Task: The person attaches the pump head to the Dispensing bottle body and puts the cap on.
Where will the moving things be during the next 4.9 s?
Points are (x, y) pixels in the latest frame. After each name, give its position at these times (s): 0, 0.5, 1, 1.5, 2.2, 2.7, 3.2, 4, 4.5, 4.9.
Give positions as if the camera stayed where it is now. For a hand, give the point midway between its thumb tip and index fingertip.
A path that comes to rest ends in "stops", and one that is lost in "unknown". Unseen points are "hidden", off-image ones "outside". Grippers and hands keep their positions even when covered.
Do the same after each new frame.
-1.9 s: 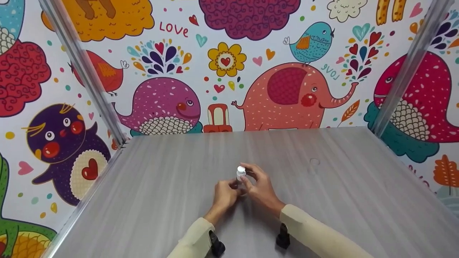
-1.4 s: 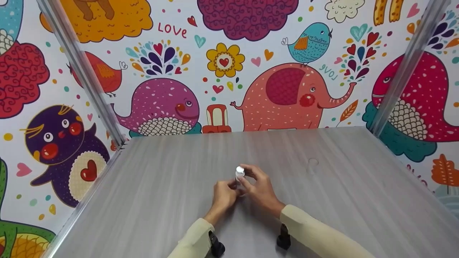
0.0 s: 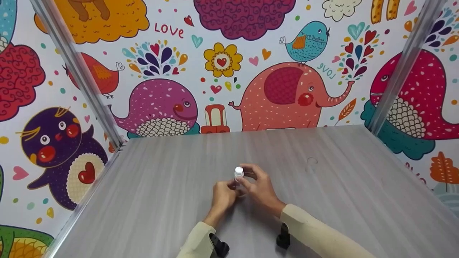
right hand: (237, 176) (240, 176) (246, 176) (256, 176) (272, 174) (281, 172) (290, 169) (298, 167) (305, 165) (310, 162)

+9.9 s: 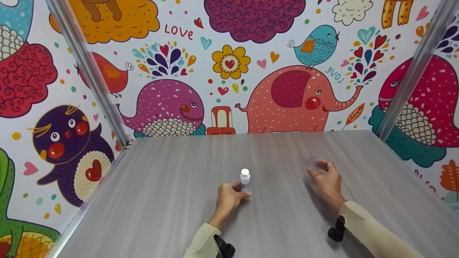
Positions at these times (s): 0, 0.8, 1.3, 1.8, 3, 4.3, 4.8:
clear plastic cap: (312, 164) (304, 166) (298, 167) (293, 167) (282, 166) (265, 160) (258, 157)
right hand: (312, 169) (304, 172) (297, 173) (291, 172) (280, 173) (263, 165) (255, 162)

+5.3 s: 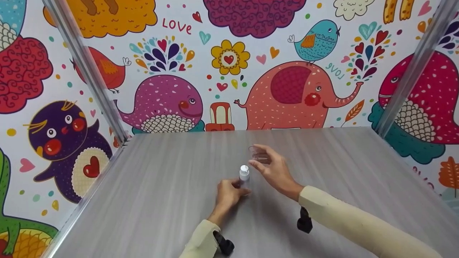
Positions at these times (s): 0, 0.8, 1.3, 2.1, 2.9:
clear plastic cap: (253, 153) (246, 158) (245, 162) (245, 168) (245, 170)
right hand: (250, 159) (244, 164) (243, 167) (242, 173) (242, 174)

